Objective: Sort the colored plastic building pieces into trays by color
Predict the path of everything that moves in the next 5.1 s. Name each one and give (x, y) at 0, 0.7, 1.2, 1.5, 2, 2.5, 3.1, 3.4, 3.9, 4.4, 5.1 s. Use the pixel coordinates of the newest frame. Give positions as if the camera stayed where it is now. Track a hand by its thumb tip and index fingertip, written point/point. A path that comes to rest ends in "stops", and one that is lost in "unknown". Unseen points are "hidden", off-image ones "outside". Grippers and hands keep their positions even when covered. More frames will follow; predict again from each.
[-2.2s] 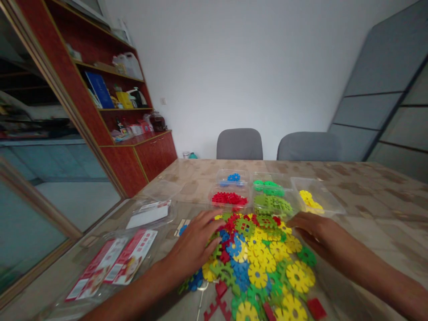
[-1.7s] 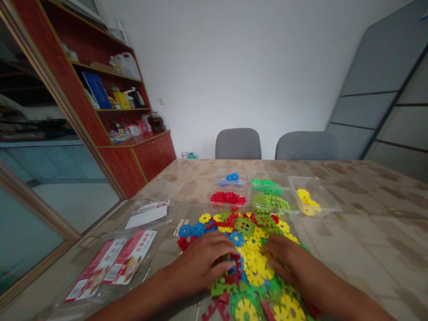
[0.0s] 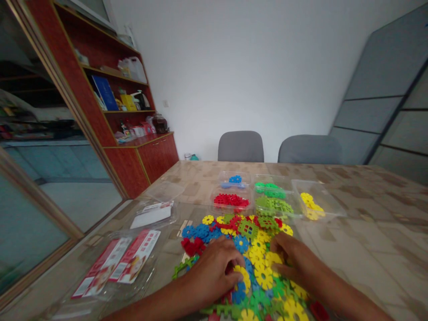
bunch of yellow flower-shaped discs: hidden (257, 266) (258, 267) (259, 267) (257, 273) (289, 212) (310, 201) stops
left hand: (238, 278)/(242, 274) (235, 271)/(243, 266) (243, 300)/(238, 276) (242, 318)/(240, 280) (250, 283)/(247, 273) (241, 270)/(249, 265) (215, 221)/(220, 223) (208, 219)/(212, 214) (231, 253)/(233, 230) (238, 258)/(240, 227) (222, 253)/(232, 235)
right hand: (279, 267)/(276, 256) (264, 270)/(255, 259) (267, 270)/(269, 261) (268, 268)/(266, 262) (260, 274)/(264, 270) (292, 213)/(296, 210) (322, 191)/(317, 190) (282, 223)/(276, 227) (253, 258)/(244, 234) (262, 240)/(256, 230) (278, 241)/(275, 253)

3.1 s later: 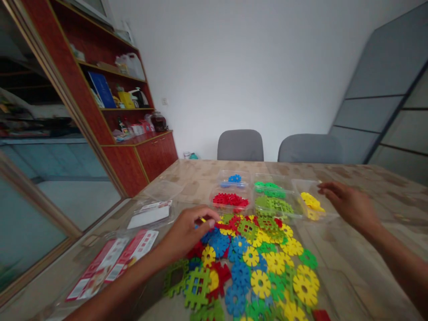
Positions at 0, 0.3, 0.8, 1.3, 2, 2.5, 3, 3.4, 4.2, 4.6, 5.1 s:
bunch of yellow flower-shaped discs: hidden hidden hidden hidden hidden hidden hidden hidden (281, 243) (286, 243) (293, 256)
left hand: (214, 221)/(219, 224) (207, 220)/(211, 214) (230, 254)/(232, 230) (237, 260)/(239, 227) (221, 254)/(231, 236) (220, 254)/(230, 243) (224, 269)/(235, 246) (229, 266)/(236, 252) (227, 267)/(234, 246) (218, 266)/(225, 247) (213, 258)/(227, 251)
right hand: (323, 191)/(318, 190) (282, 224)/(276, 228) (252, 259)/(243, 235) (262, 241)/(255, 230) (279, 242)/(275, 254) (310, 281)/(296, 274) (314, 293)/(290, 273) (291, 254)/(281, 253) (287, 254)/(279, 241) (289, 251)/(281, 240) (304, 273)/(285, 253)

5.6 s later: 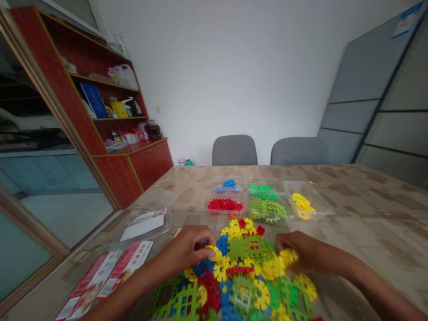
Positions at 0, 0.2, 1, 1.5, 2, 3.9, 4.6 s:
bunch of yellow flower-shaped discs: (288, 259) (287, 250) (270, 260) (298, 206) (301, 202) stops
red square frame piece: hidden hidden hidden hidden (209, 285) (220, 274) (217, 278)
red square lattice piece: hidden hidden hidden (258, 298) (258, 298) (296, 311) (293, 292)
left hand: (213, 253)/(212, 254) (221, 260)/(221, 261) (259, 253)/(259, 253) (229, 249)/(234, 247) (214, 241)/(218, 244) (219, 283)/(227, 265) (213, 275)/(217, 276)
right hand: (297, 274)/(284, 257) (284, 252)/(279, 249) (266, 265)/(261, 256) (294, 203)/(294, 205) (310, 194)/(303, 195) outside/(282, 296) (295, 295)/(298, 299)

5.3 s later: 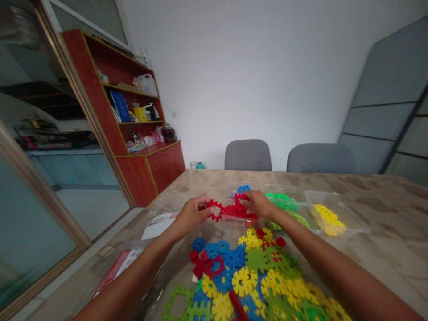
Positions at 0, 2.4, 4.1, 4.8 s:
red square frame piece: (214, 210) (238, 210) hidden hidden
red square lattice piece: (241, 202) (247, 211) hidden hidden
left hand: (217, 209)/(213, 211) (238, 300)/(243, 305) (261, 290)/(272, 255) outside
right hand: (238, 203)/(238, 197) (303, 302)/(298, 307) unknown

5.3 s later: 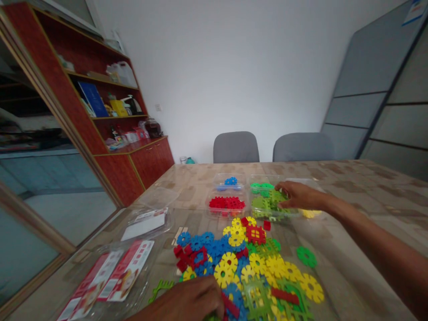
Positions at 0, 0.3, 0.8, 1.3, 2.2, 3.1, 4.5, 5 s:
pile of mixed colored building pieces: (241, 275) (241, 275) (241, 275) (241, 275) (241, 275) (241, 275) (236, 281) (236, 284)
light green lattice piece: (278, 200) (269, 204) (270, 205) hidden hidden hidden hidden hidden
bunch of light green lattice pieces: (214, 317) (209, 316) (212, 289) (267, 192) (261, 193) (264, 206) stops
bunch of blue flower-shaped discs: hidden hidden hidden hidden hidden (207, 243) (211, 249) (214, 260)
bunch of blue flower-shaped discs: hidden hidden hidden hidden hidden (221, 248) (221, 253) (224, 260)
left hand: outside outside outside/(225, 284) (269, 202)/(270, 193) (261, 199)/(264, 187) (200, 242)/(207, 232) (208, 264)/(214, 236) (216, 281)/(226, 248)
right hand: (279, 204)/(275, 194) (269, 198)/(271, 196) (286, 204)/(282, 207) (293, 203)/(290, 207) (289, 199)/(280, 198) (289, 223)/(280, 222) (227, 253)/(224, 246) (227, 260)/(223, 248)

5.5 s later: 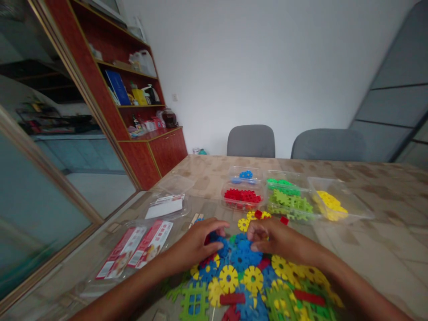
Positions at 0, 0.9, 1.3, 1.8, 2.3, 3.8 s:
bunch of blue flower-shaped discs: (218, 243) (223, 240) (224, 242) (221, 219) (242, 176) (242, 176)
bunch of blue flower-shaped discs: (247, 251) (241, 260) (242, 263) (255, 215) (250, 176) (250, 176)
left hand: (222, 247)/(231, 229) (215, 247)/(222, 241) (223, 249)/(226, 246) (223, 221)/(223, 219) (241, 164)/(239, 161) (249, 270)/(257, 271)
right hand: (252, 249)/(251, 247) (247, 253)/(237, 249) (247, 264)/(242, 256) (256, 213)/(259, 215) (253, 166)/(253, 164) unknown

